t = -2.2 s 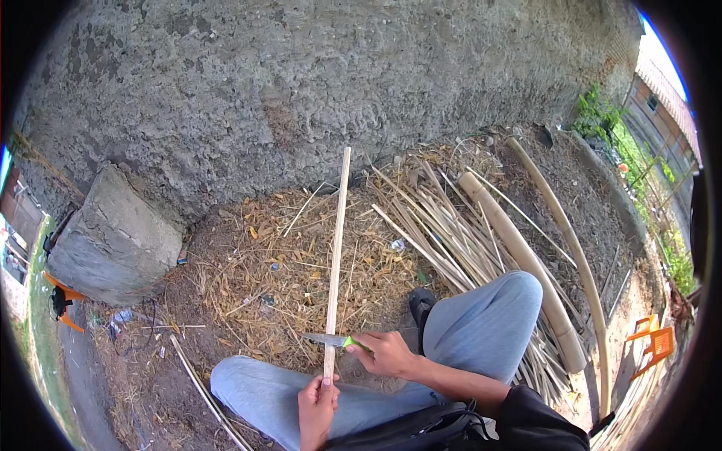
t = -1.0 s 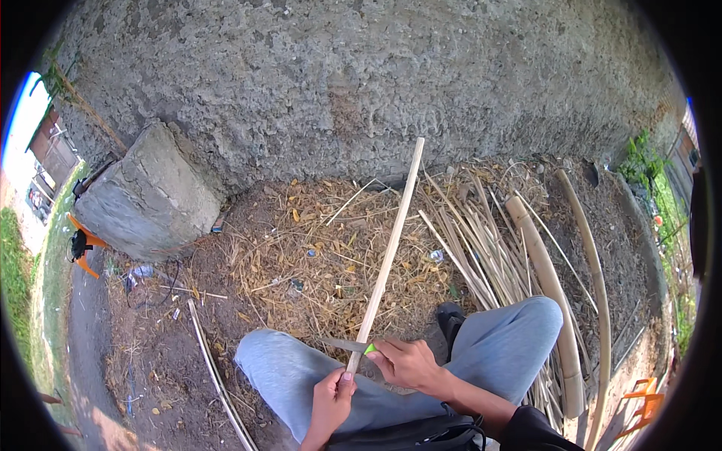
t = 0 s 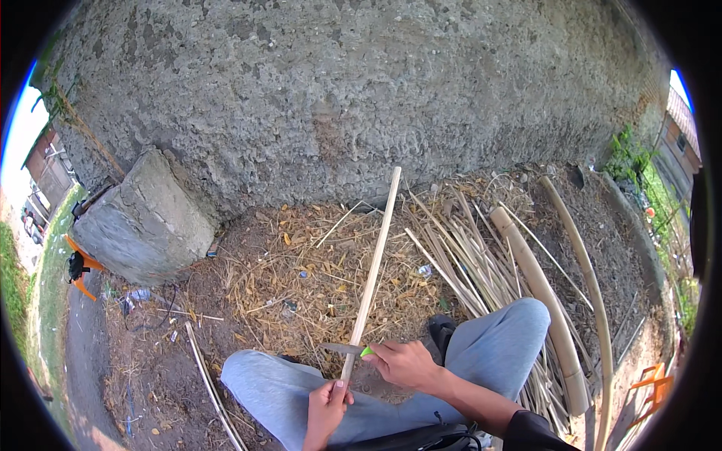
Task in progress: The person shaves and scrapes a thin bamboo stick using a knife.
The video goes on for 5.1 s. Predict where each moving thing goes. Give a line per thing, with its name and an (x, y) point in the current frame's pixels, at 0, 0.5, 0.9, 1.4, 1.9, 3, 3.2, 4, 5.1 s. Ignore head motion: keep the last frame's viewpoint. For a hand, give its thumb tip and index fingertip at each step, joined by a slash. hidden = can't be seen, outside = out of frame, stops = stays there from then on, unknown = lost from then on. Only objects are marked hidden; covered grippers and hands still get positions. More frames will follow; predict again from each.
thin bamboo stick: (373, 276) (380, 271) (381, 275) (387, 292) (378, 336) (353, 355) (369, 330) (367, 277) (380, 277)
knife with green handle: (357, 351) (357, 367) (359, 358) (381, 317) (416, 264) (430, 251) (405, 297) (349, 377) (358, 374)
left hand: (342, 382)/(353, 386) (345, 378)/(353, 392) (343, 379)/(352, 394) (337, 401)/(343, 415) (311, 439)/outside outside (309, 437)/(313, 429) (337, 387)/(348, 395) (344, 384)/(351, 392)
right hand: (367, 363)/(373, 352) (365, 375)/(373, 363) (366, 365)/(376, 356) (386, 327)/(397, 321) (418, 271)/(422, 272) (432, 255)/(437, 262) (410, 303)/(417, 300) (358, 386)/(365, 374) (364, 380)/(373, 369)

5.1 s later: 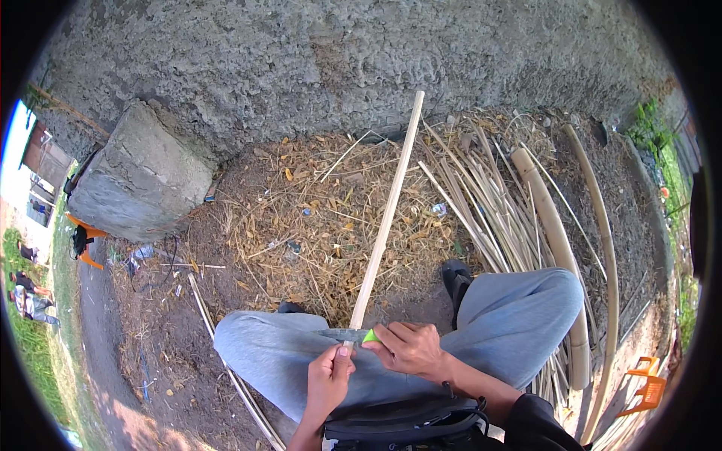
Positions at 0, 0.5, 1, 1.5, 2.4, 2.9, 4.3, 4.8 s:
thin bamboo stick: (388, 221) (396, 217) (399, 221) (395, 227) (384, 220) (395, 236) (363, 310) (309, 237)
knife with green handle: (361, 336) (362, 337) (369, 330) (367, 332) (365, 332) (384, 296) (458, 167) (389, 206)
left hand: (346, 347)/(354, 355) (347, 348)/(359, 359) (348, 350)/(359, 360) (349, 347)/(356, 366) (344, 340)/(353, 362) (347, 355)/(352, 377) (295, 429)/(301, 443) (309, 383)/(304, 367)
right hand: (368, 343)/(378, 331) (372, 346)/(383, 334) (376, 341)/(388, 327) (375, 343)/(386, 330) (374, 342)/(382, 331) (389, 307)/(401, 300) (463, 162)/(447, 170) (390, 221)/(400, 231)

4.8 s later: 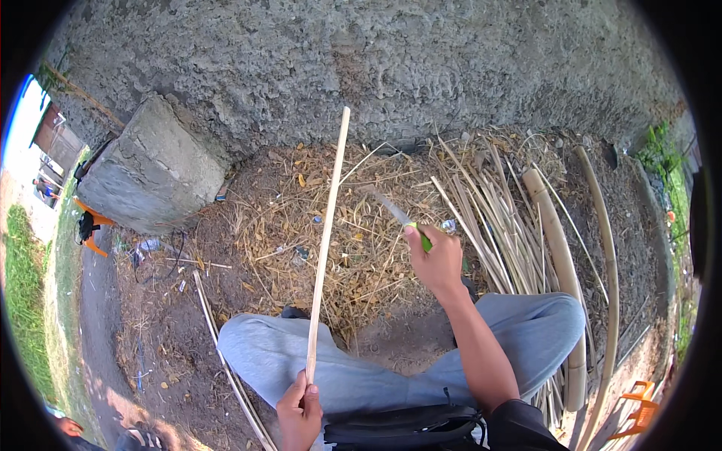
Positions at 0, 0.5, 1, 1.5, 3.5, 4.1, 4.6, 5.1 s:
thin bamboo stick: (325, 246) (355, 241) (383, 228) (385, 226) (397, 241) (389, 288) (378, 306) (365, 261)
knife with green handle: (405, 221) (381, 276) (358, 340) (358, 341) (397, 267) (432, 230) (501, 230) (431, 248)
left hand: (313, 388)/(309, 372) (320, 371)/(329, 376) (336, 356)/(351, 364) (339, 355)/(352, 363) (342, 372)/(352, 383) (306, 407)/(305, 423) (290, 419)/(294, 430) (314, 395)/(322, 396)
right hand: (405, 236)/(414, 246) (387, 285)/(392, 290) (364, 347)/(369, 338) (364, 351)/(372, 338) (405, 276)/(413, 272) (441, 236)/(445, 234) (504, 229)/(491, 225) (431, 262)/(444, 243)

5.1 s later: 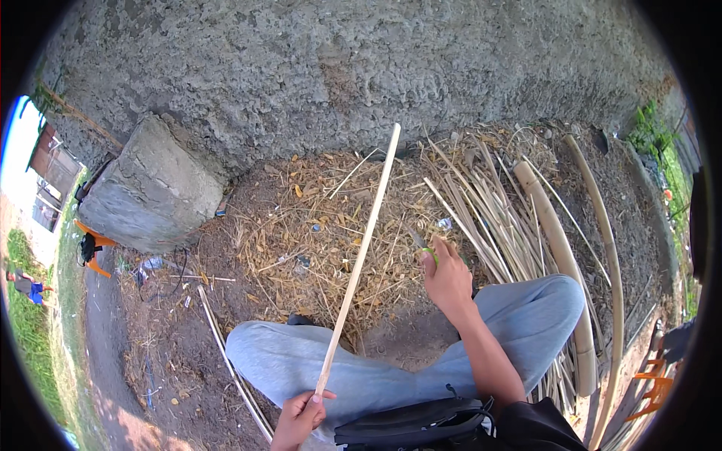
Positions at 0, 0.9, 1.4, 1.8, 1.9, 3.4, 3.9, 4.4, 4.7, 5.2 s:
thin bamboo stick: (360, 263) (376, 244) (386, 248) (384, 248) (384, 248) (384, 230) (412, 237) (396, 242) (391, 243) (380, 222)
knife with green handle: (423, 246) (406, 283) (403, 286) (402, 287) (402, 287) (379, 309) (413, 266) (400, 269) (396, 267) (362, 329)
left hand: (321, 397)/(329, 398) (347, 344)/(365, 351) (355, 348)/(368, 349) (369, 353)/(371, 345) (368, 352)/(371, 345) (364, 354)/(355, 369) (368, 367)/(356, 379) (359, 372)/(348, 384) (358, 370)/(351, 378) (352, 357)/(348, 371)
right hand: (424, 258)/(435, 239) (408, 299)/(412, 288) (406, 299)/(411, 289) (405, 299)/(410, 290) (404, 300)/(410, 291) (391, 309)/(403, 303) (417, 279)/(426, 267) (405, 279)/(413, 274) (400, 280)/(408, 273) (373, 340)/(381, 326)

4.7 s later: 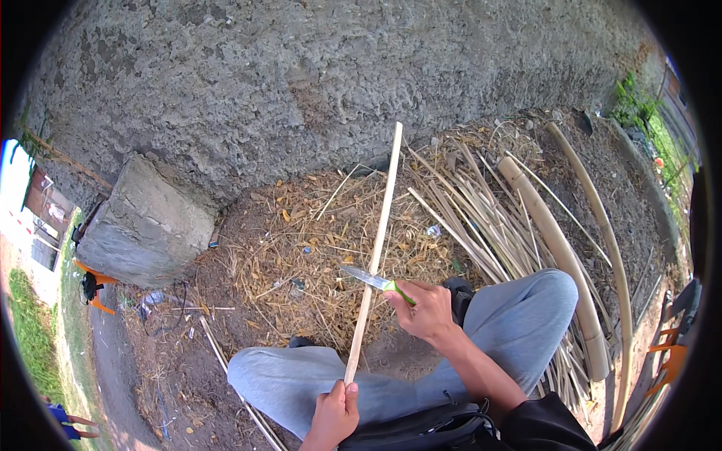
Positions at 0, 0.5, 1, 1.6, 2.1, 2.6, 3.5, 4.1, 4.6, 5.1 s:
thin bamboo stick: (376, 259) (362, 240) (358, 237) (360, 233) (364, 235) (363, 234) (365, 244) (361, 246) (373, 244) (362, 244)
knife with green handle: (381, 283) (353, 346) (350, 342) (351, 351) (359, 337) (356, 333) (359, 336) (365, 326) (351, 352) (353, 344)
left hand: (356, 385)/(350, 394) (348, 374)/(347, 387) (348, 373)/(346, 385) (351, 367)/(348, 380) (355, 369)/(353, 383) (355, 367)/(354, 383) (352, 373)/(349, 387) (350, 380)/(345, 394) stops
right hand: (386, 295)/(394, 287) (365, 357)/(372, 342) (360, 353)/(369, 338) (364, 361)/(369, 345) (365, 350)/(375, 333) (365, 348)/(376, 333) (365, 346)/(373, 332) (373, 336)/(382, 325) (365, 350)/(373, 337) (368, 348)/(375, 337)

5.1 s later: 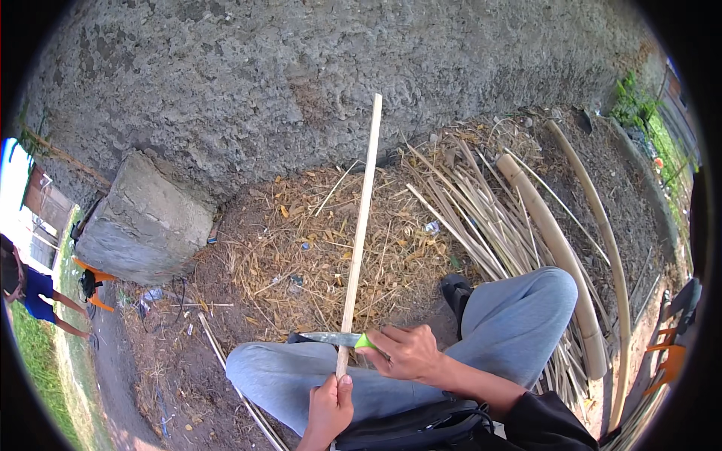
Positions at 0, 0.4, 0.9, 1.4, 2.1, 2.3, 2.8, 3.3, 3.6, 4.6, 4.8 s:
thin bamboo stick: (360, 239) (359, 246) (364, 255) (356, 251) (373, 243) (374, 253) (372, 256) (372, 275) (372, 294) (358, 280) (352, 251)
knife with green handle: (351, 339) (360, 320) (370, 295) (345, 351) (361, 310) (378, 286) (381, 266) (408, 219) (420, 208) (431, 207) (429, 225)
left hand: (350, 377)/(345, 392) (350, 383)/(343, 397) (348, 388)/(345, 396) (344, 387)/(341, 395) (350, 385)/(344, 396) (350, 387)/(347, 393) (348, 395)/(345, 401) (332, 414)/(330, 417) (322, 427)/(320, 431) (314, 400)/(314, 389) (317, 379)/(324, 377)
right hand: (366, 344)/(373, 333) (365, 337)/(373, 322) (371, 319)/(380, 307) (355, 361)/(363, 345) (371, 319)/(382, 305) (387, 298)/(396, 289) (389, 280)/(398, 273) (409, 237)/(416, 239) (423, 218)/(429, 223) (429, 226)/(438, 220) (439, 236)/(448, 224)

